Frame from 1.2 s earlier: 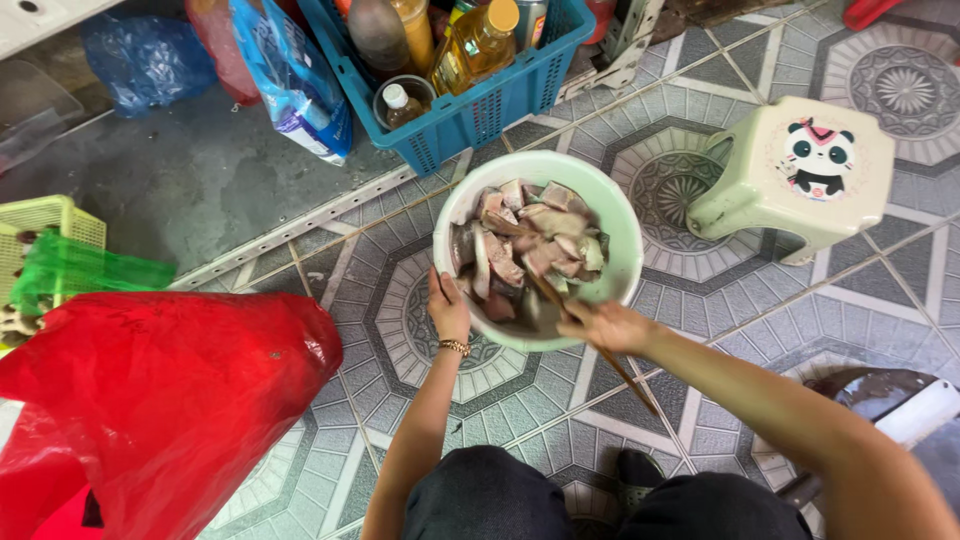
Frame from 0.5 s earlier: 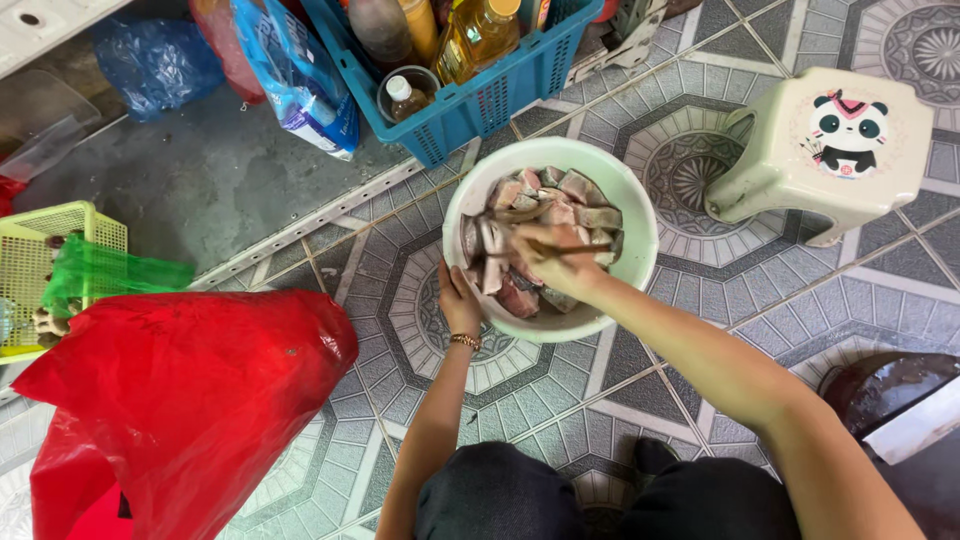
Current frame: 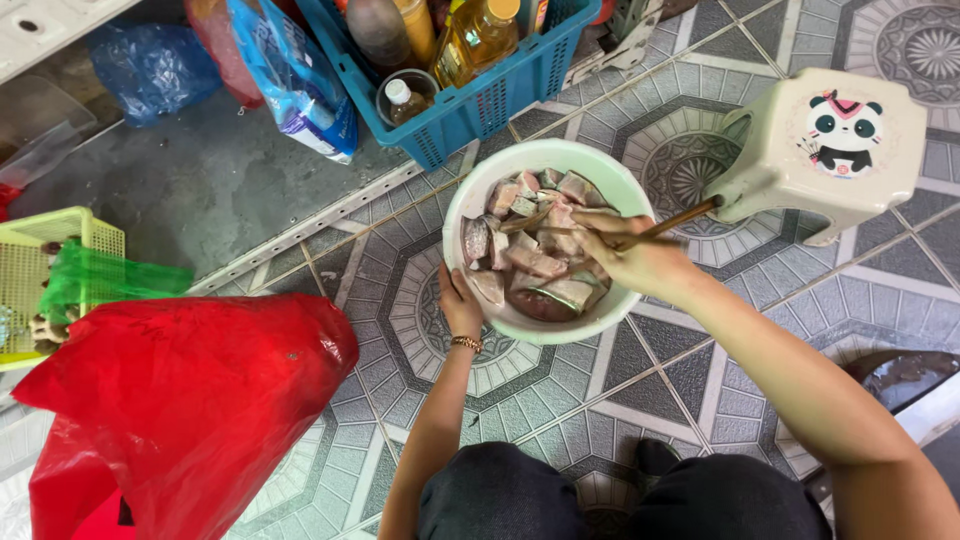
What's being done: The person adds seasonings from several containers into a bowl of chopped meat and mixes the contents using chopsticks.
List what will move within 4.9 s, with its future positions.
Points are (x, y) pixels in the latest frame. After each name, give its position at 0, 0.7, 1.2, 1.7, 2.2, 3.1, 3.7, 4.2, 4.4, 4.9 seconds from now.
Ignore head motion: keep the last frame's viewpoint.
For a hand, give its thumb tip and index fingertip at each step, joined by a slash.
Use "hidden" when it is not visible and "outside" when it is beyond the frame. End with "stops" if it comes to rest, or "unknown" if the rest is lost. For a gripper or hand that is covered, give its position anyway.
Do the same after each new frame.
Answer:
pair of long wooden chopsticks: (630, 241) (724, 230) (631, 193) (716, 258) (598, 296) (654, 261) (706, 280) (684, 276) (606, 372) (601, 250)
right hand: (584, 240)/(578, 227) (660, 237)/(654, 232) (603, 192)/(600, 196) (649, 286)/(645, 290) (593, 276)/(578, 271) (616, 269)/(616, 272) (666, 266)/(661, 271) (641, 297)/(636, 295) (585, 342)/(571, 337) (571, 241)/(566, 240)

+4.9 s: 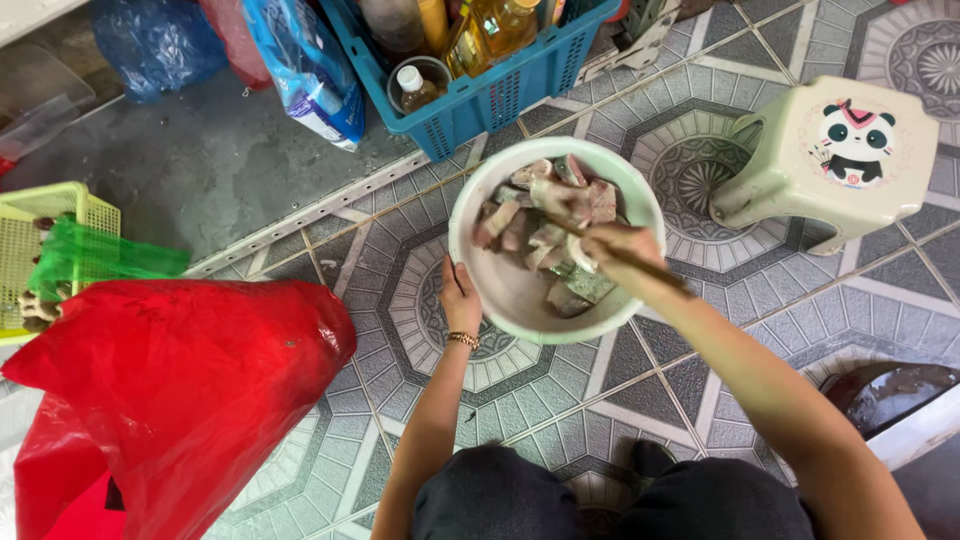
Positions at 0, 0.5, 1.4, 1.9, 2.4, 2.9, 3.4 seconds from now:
pale green bowl of chopped fish: (557, 240) (556, 241) (557, 243) (554, 244) (560, 238) (583, 201) (597, 187)
pair of long wooden chopsticks: (615, 252) (695, 156) (717, 251) (662, 247) (634, 362) (712, 226) (586, 263)
left hand: (460, 265)/(446, 254) (460, 266)/(448, 253) (461, 267)/(449, 254) (460, 269)/(447, 256) (466, 268)/(454, 254) (504, 249)/(485, 226) (505, 200)/(494, 178)
right hand: (584, 242)/(580, 241) (645, 158)/(645, 162) (692, 231)/(688, 241) (626, 243)/(627, 249) (627, 330)/(615, 326) (681, 222)/(677, 220) (620, 266)/(612, 232)

